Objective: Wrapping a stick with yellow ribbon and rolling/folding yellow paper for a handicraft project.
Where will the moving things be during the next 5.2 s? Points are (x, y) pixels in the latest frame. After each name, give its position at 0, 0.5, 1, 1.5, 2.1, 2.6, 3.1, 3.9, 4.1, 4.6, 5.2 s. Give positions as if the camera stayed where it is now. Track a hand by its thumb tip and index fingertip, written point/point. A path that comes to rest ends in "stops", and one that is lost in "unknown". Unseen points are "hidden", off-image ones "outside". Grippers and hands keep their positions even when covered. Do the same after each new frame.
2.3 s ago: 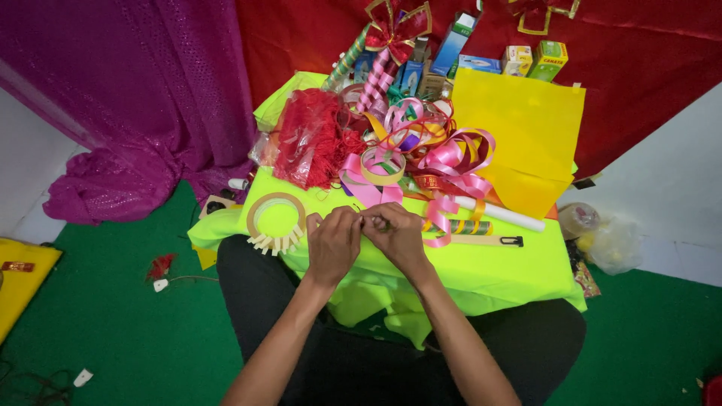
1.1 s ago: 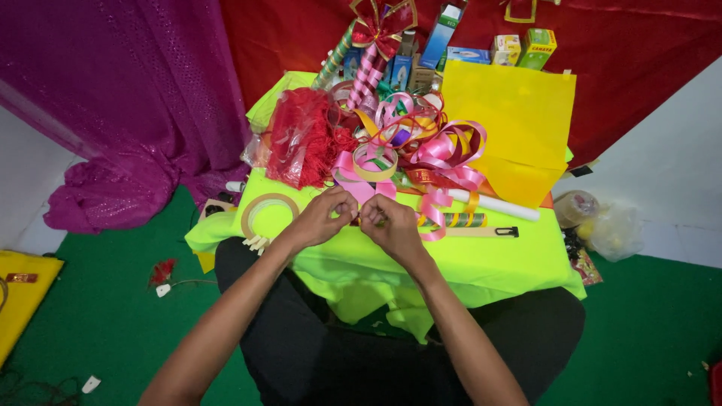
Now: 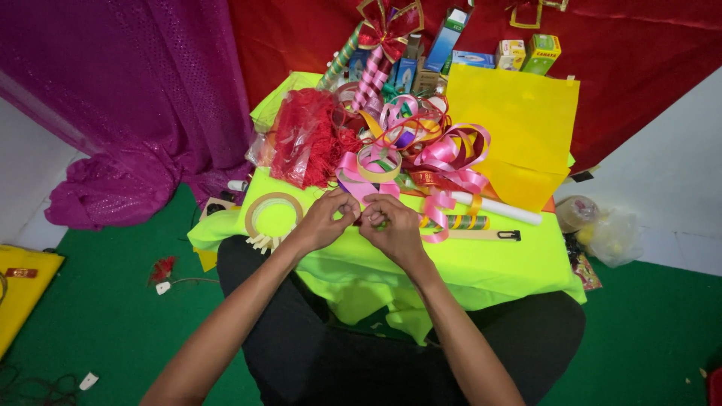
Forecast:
yellow and green striped stick: (422, 222) (423, 222) (421, 221) (418, 221) (417, 222) (419, 222) (419, 221) (414, 218) (412, 216) (395, 156) (439, 101)
left hand: (354, 217)/(356, 217) (351, 218)/(354, 218) (352, 217)/(356, 217) (338, 213)/(344, 216) (339, 212)/(344, 214) (345, 215)/(345, 218) (345, 214)/(344, 219) (348, 209)/(346, 213) (346, 194)/(344, 205) (352, 187)/(348, 183) (423, 189)/(416, 167)
right hand: (365, 220)/(366, 218) (364, 219)/(365, 218) (365, 217)/(367, 217) (361, 219)/(367, 220) (363, 224)/(365, 224) (361, 228)/(364, 225) (358, 223)/(360, 225) (353, 223)/(356, 216) (382, 228)/(381, 204) (392, 175)/(404, 156) (433, 92)/(456, 81)

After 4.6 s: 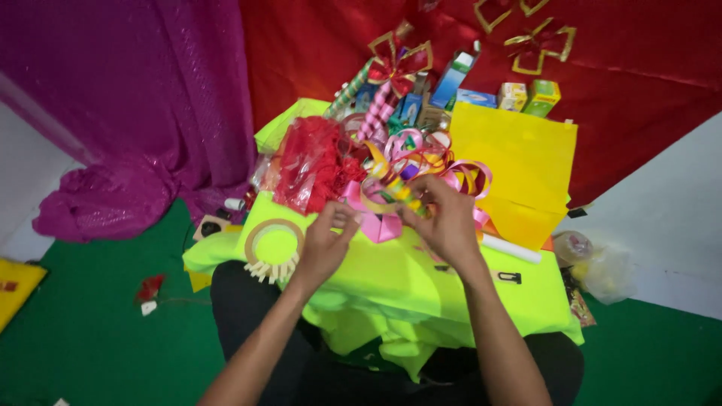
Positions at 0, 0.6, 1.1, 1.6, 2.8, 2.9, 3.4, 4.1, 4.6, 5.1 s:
yellow and green striped stick: (403, 194) (446, 145) (491, 64) (432, 45) (361, 78) (362, 78) stops
tangle of pink, red and orange ribbons: (426, 169) (426, 169) (426, 169) (426, 169) (414, 171) (415, 172) (429, 186) (429, 186) (437, 180) (425, 177)
green striped stick: (350, 89) (350, 89) (350, 89) (363, 80) hidden hidden (352, 93) (352, 105) stops
left hand: (358, 221)/(353, 216) (427, 225)/(420, 203) (391, 115)/(394, 114) (362, 108)/(364, 104) (363, 104)/(352, 97) (364, 103)/(353, 96) (353, 90)/(345, 92) (452, 273)/(497, 238) (456, 216)/(477, 199) (427, 186)/(439, 169)
right hand: (398, 211)/(411, 194) (442, 137)/(463, 127) (499, 40)/(528, 23) (431, 36)/(450, 21) (425, 147)/(431, 124) (430, 158)/(437, 137) (473, 220)/(474, 206) (506, 236)/(514, 204) (522, 255)/(516, 238) (538, 277)/(536, 248)

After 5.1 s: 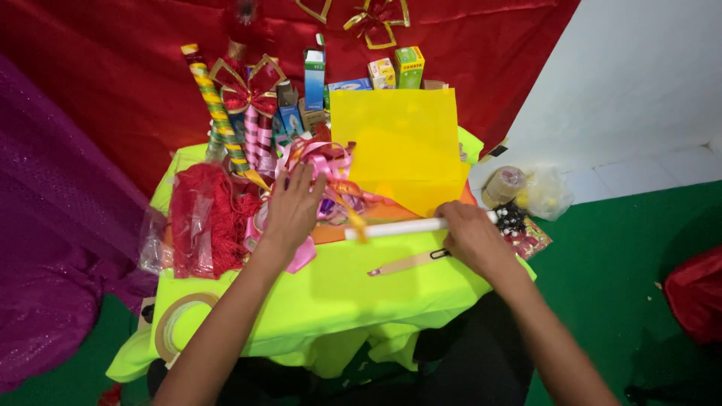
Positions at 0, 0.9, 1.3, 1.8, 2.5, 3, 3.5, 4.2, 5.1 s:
white tube: (412, 227) (478, 58) (522, 40) (513, 54) (505, 53) (517, 42) (560, 15) (657, 50) (663, 70)
rectangular yellow paper sheet: (395, 135) (405, 124) (426, 126) (416, 129) (414, 131) (419, 124) (451, 81) (507, 98) (500, 99)
beige utility knife: (411, 262) (411, 262) (411, 262) (411, 262) (411, 262) (411, 262) (411, 262) (441, 230) (397, 196)
left hand: (318, 195)/(323, 174) (322, 195)/(321, 174) (321, 192)/(322, 174) (372, 186)/(353, 153) (383, 105)/(396, 83) (376, 90)/(386, 77) (398, 209)/(403, 178) (429, 232)/(423, 233) (382, 234)/(395, 221)
right hand: (451, 241)/(439, 215) (465, 108)/(473, 109) (498, 91)/(501, 87) (483, 106)/(484, 105) (478, 111)/(479, 111) (487, 105)/(488, 105) (531, 47)/(536, 39) (602, 56)/(611, 54) (610, 55)/(618, 49)

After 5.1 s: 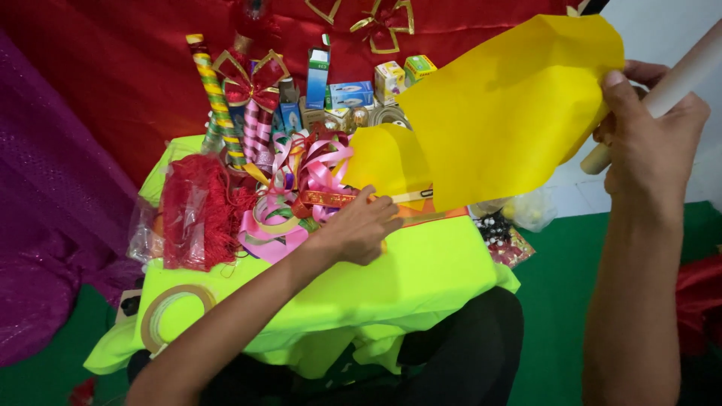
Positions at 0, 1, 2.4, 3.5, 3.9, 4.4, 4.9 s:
white tube: (671, 90) (537, 100) (350, 294) (357, 302) (356, 302) (366, 301) (361, 292)
rectangular yellow paper sheet: (508, 111) (398, 187) (359, 259) (354, 257) (353, 257) (354, 258) (352, 249)
left hand: (380, 236)/(394, 224) (327, 214)/(324, 178) (297, 243)/(278, 217) (325, 305)/(327, 302) (339, 314)/(340, 293) (349, 306)/(357, 294) (344, 300)/(345, 290)
right hand: (613, 76)/(621, 71) (470, 132)/(468, 126) (383, 296)/(371, 282) (386, 304)/(373, 291) (385, 305)/(373, 296) (385, 306)/(376, 294) (394, 311)/(377, 288)

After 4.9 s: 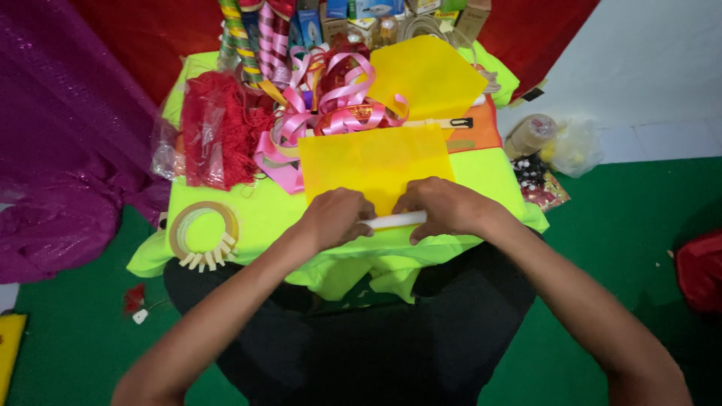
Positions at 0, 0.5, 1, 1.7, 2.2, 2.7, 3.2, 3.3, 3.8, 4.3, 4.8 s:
left hand: (366, 229)/(368, 220) (362, 226)/(369, 218) (371, 227)/(373, 221) (363, 224)/(365, 219) (362, 227)/(365, 223) (363, 224)/(365, 221) (357, 222)/(359, 221) (355, 222)/(356, 221) (352, 226)/(353, 224) (350, 227)/(352, 225) (346, 221)/(346, 223)
right hand: (416, 242)/(401, 218) (429, 227)/(428, 212) (437, 226)/(432, 213) (431, 224)/(427, 210) (432, 221)/(428, 211) (428, 224)/(424, 213) (424, 216)/(421, 210) (424, 215)/(421, 211) (425, 213)/(422, 212) (422, 212)/(423, 213) (422, 207)/(422, 208)

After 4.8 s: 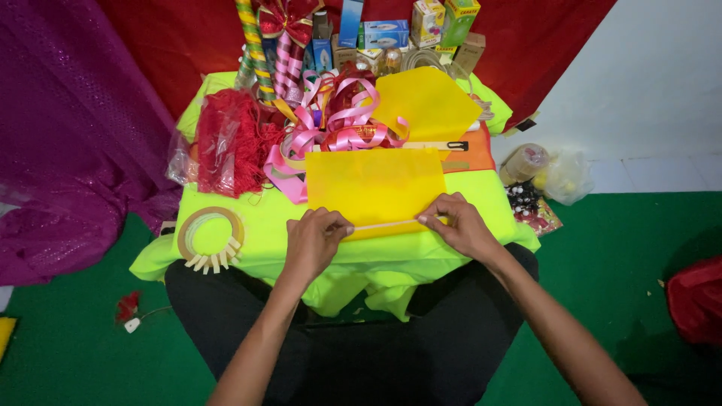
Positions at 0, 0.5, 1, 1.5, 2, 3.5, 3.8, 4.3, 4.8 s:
left hand: (348, 231)/(348, 233) (352, 222)/(350, 228) (350, 227)/(349, 227) (352, 232)/(346, 229) (351, 230)/(346, 226) (342, 233)/(339, 226) stops
right hand: (421, 221)/(421, 222) (421, 219)/(422, 221) (421, 219)/(422, 220) (421, 217)/(421, 216) (419, 223)/(421, 220) (417, 221)/(421, 215) (417, 221)/(421, 220) (422, 217)/(414, 219) (369, 227)/(363, 213)

